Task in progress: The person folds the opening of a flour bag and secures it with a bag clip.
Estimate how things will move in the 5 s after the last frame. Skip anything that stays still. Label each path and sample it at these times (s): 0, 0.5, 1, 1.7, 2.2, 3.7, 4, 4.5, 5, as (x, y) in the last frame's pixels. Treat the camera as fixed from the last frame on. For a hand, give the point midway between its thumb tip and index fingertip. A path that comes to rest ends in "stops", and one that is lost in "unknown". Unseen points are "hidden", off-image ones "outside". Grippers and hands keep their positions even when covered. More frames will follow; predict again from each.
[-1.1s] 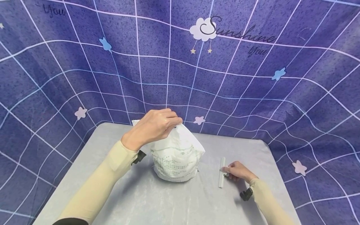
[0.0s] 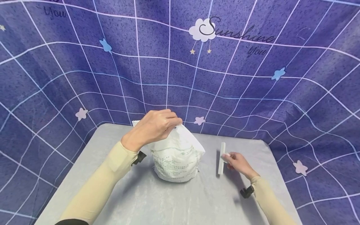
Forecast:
white bag clip: (222, 158) (219, 150) (218, 145) (215, 137) (210, 130) (196, 132) (195, 132) (194, 131) (191, 132)
right hand: (220, 157) (219, 151) (219, 147) (216, 138) (211, 131) (197, 131) (197, 132) (197, 133) (194, 133)

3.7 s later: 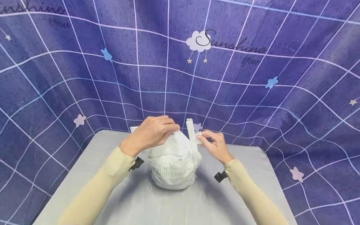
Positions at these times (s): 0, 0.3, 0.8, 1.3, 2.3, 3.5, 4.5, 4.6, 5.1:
white bag clip: (193, 137) (192, 137) (192, 137) (188, 137) (187, 138) stops

